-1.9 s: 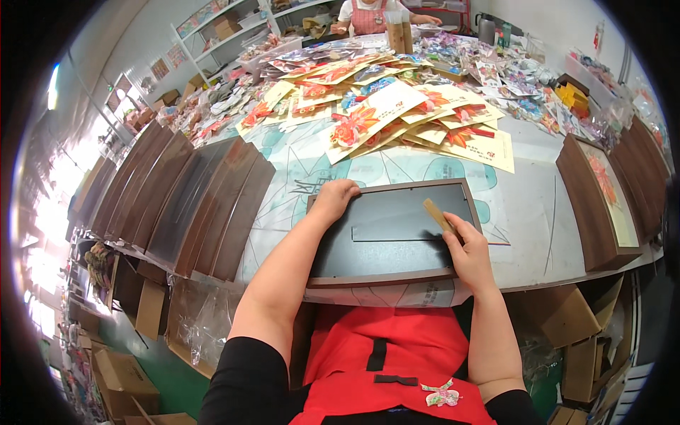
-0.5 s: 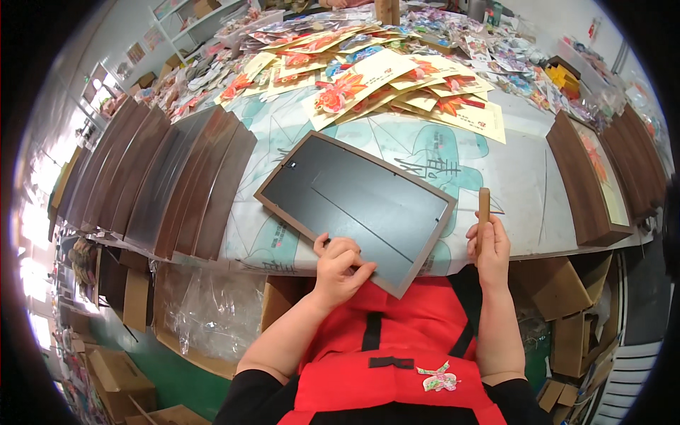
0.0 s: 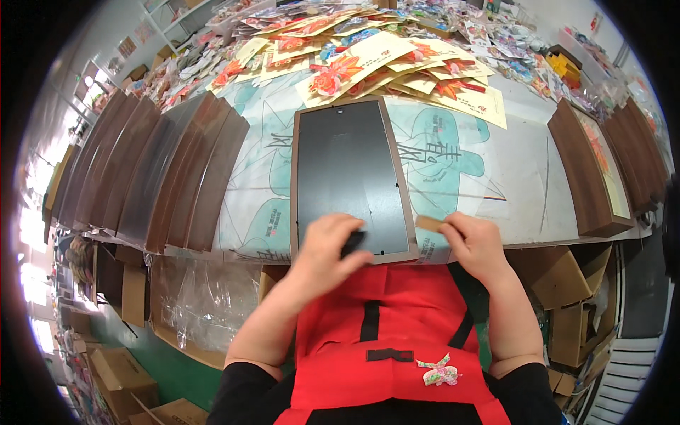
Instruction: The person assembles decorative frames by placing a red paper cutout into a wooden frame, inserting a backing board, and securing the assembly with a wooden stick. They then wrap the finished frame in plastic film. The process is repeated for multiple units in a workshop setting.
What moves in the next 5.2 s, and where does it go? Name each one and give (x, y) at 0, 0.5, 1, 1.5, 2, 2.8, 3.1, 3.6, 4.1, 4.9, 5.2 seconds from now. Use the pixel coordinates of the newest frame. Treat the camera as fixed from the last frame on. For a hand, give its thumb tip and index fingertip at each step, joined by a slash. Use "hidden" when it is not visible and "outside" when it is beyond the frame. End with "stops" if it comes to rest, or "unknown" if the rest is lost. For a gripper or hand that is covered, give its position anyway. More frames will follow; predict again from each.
brown wooden picture frame: (348, 178) (346, 181) (345, 180) (352, 181) (374, 184) (394, 191) (405, 190) stops
black backing board: (347, 176) (348, 179) (348, 178) (354, 179) (376, 185) (390, 195) (392, 190) (396, 181) (269, 158) (276, 164) (276, 164)
flat wooden stick: (438, 226) (401, 242) (408, 255) (498, 199) stops
left hand: (364, 255)/(359, 224) (383, 267)/(381, 238) (386, 265)/(382, 252) (307, 215)/(298, 196) (330, 225)/(319, 204) (340, 134)/(333, 139) (363, 160)/(349, 132) (401, 182)/(405, 173) (231, 175)/(236, 145) (358, 92)/(351, 86) (347, 77)/(346, 76)
right hand: (443, 228)/(449, 231) (407, 239)/(423, 239) (426, 252)/(425, 249) (443, 189)/(447, 184) (427, 194)/(440, 204) (477, 181)/(473, 192) (471, 188)/(471, 196) (470, 187)/(470, 194) (468, 189)/(469, 195) (463, 193)/(466, 198) (462, 192)/(465, 196)

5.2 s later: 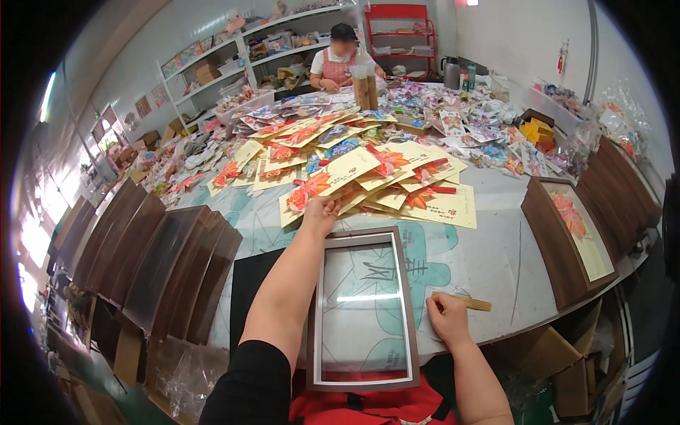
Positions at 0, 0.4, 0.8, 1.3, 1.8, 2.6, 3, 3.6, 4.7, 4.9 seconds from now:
cream card with red goldfish cutout: (329, 183) (276, 202) (223, 228) (242, 276) (279, 292) (323, 285) (302, 290) (278, 328) (244, 356) (209, 340)
left hand: (327, 195)/(327, 192) (259, 191)/(259, 190) (188, 224)/(189, 218) (195, 285)/(193, 273) (300, 333)/(275, 321) (207, 370)/(200, 365) (242, 351)/(243, 328) (249, 352)/(253, 338) (241, 357)/(245, 331) (198, 343)/(207, 324)
right hand: (429, 301)/(432, 304) (430, 298)/(434, 301) (432, 295)/(435, 298) (351, 335)/(342, 303) (338, 346)/(333, 325) (374, 321)/(366, 305) (363, 335)/(355, 317) (346, 345)/(336, 327) (254, 335)/(251, 338) (263, 318)/(262, 322)

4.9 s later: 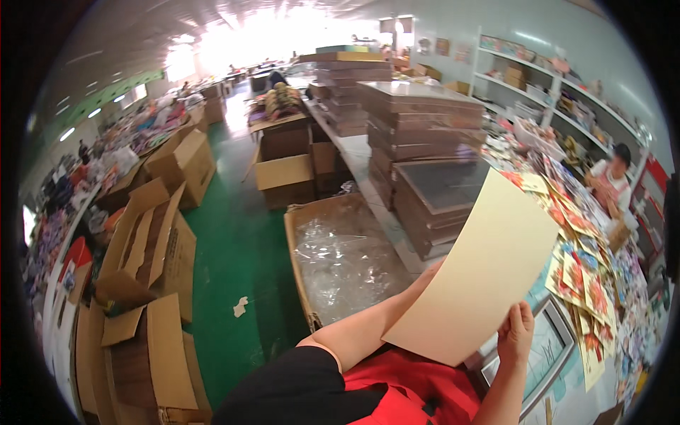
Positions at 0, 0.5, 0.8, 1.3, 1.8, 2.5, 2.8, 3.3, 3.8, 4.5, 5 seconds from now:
cream card with red goldfish cutout: (478, 274) (456, 291) (460, 299) (460, 303) (468, 321) (617, 338) (552, 389) (529, 368) (530, 361) stops
left hand: (459, 264)/(470, 261) (426, 249)/(459, 257) (430, 256)/(470, 265) (433, 257)/(463, 256) (437, 272)/(470, 276) (441, 287)/(456, 296) (447, 296)/(460, 304) (443, 302)/(452, 307) (442, 305)/(452, 309) unknown
right hand: (516, 303)/(509, 304) (502, 310)/(498, 305) (500, 318)/(496, 313) (499, 328)/(496, 323) (495, 343)/(507, 329) (607, 402)/(612, 395) (569, 407)/(572, 400) (549, 386)/(548, 382) (552, 377)/(551, 374) (552, 375)/(551, 373) (542, 383)/(554, 374)

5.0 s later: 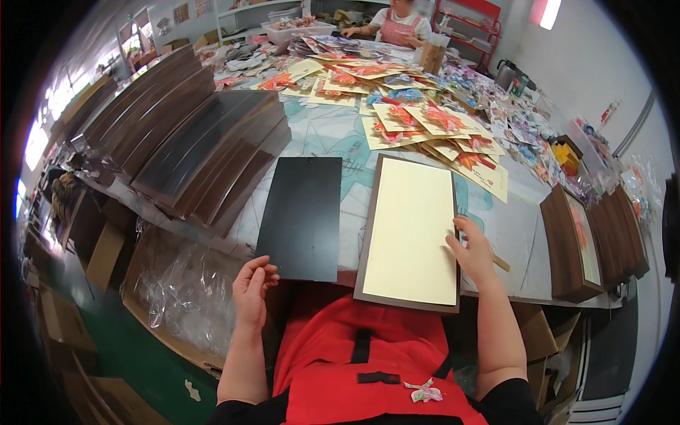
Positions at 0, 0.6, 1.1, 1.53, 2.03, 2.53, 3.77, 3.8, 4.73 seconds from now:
black backing board: (302, 218) (303, 217) (299, 217) (302, 218) (338, 205) (419, 236) (405, 233) (406, 233) (411, 232)
flat wooden stick: (496, 260) (496, 260) (496, 260) (496, 260) (496, 260) (496, 260) (496, 260) (496, 260) (488, 249)
left hand: (259, 269)/(265, 258) (250, 268)/(254, 260) (234, 268)/(225, 259) (255, 263)/(253, 254) (281, 271)/(278, 252) (356, 283)/(353, 255) (417, 189)/(407, 166) (418, 189)/(408, 167) (431, 256)/(427, 220)
right hand: (450, 239)/(455, 221) (424, 204)/(437, 187) (419, 210)/(425, 190) (440, 301)/(440, 275) (434, 280)/(436, 255) (458, 259)/(466, 235) (448, 256)/(446, 241) (447, 257)/(445, 242) (489, 258)/(492, 251)

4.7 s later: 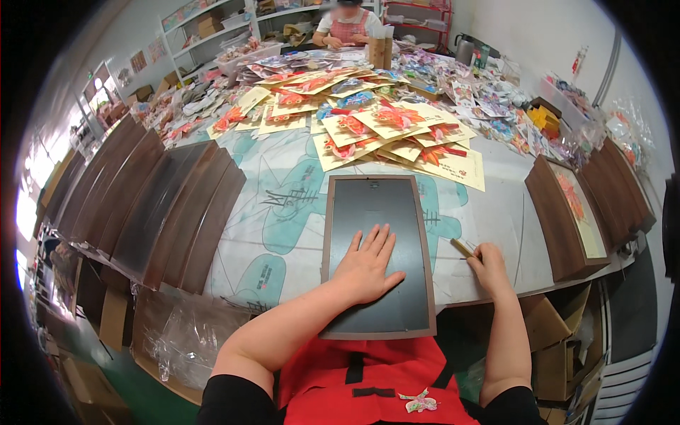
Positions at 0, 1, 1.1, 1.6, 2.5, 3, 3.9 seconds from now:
flat wooden stick: (465, 252) (374, 181) (374, 182) (354, 193) (366, 188) (423, 211) (358, 283)
left hand: (401, 274)/(391, 235) (404, 275)/(392, 235) (404, 275)/(392, 235) (405, 273)/(394, 232) (402, 271)/(390, 231) (410, 256)/(395, 222) (391, 333)/(397, 313)
right hand: (473, 257)/(475, 249) (389, 189)/(383, 183) (390, 191)/(383, 183) (371, 204)/(355, 188) (378, 194)/(370, 178) (432, 217)/(431, 217) (382, 288)/(367, 277)

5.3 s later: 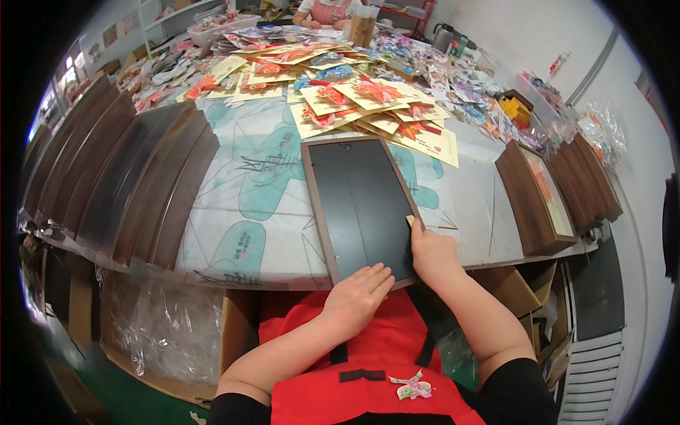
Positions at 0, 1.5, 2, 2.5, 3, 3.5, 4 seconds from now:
brown wooden picture frame: (363, 209) (361, 209) (366, 208) (377, 209) (435, 181) (412, 153) (382, 168)
black backing board: (363, 209) (361, 209) (366, 208) (377, 207) hidden hidden hidden
flat wooden stick: (411, 221) (405, 269) (437, 216) (451, 229) hidden hidden hidden
cream card with red goldfish cutout: hidden hidden hidden hidden (432, 181) (423, 167) (388, 176)
left hand: (381, 295)/(389, 279) (385, 289)/(392, 259) (333, 270)/(319, 238) (324, 279)/(320, 261) (352, 220)/(344, 213) (412, 236)/(361, 174) (375, 138)/(339, 79)
right hand: (419, 244)/(420, 223) (407, 273)/(421, 274) (438, 222)/(439, 223) (374, 296)/(372, 248) (496, 237)/(492, 208) (450, 260)/(437, 229) (448, 268)/(436, 235)

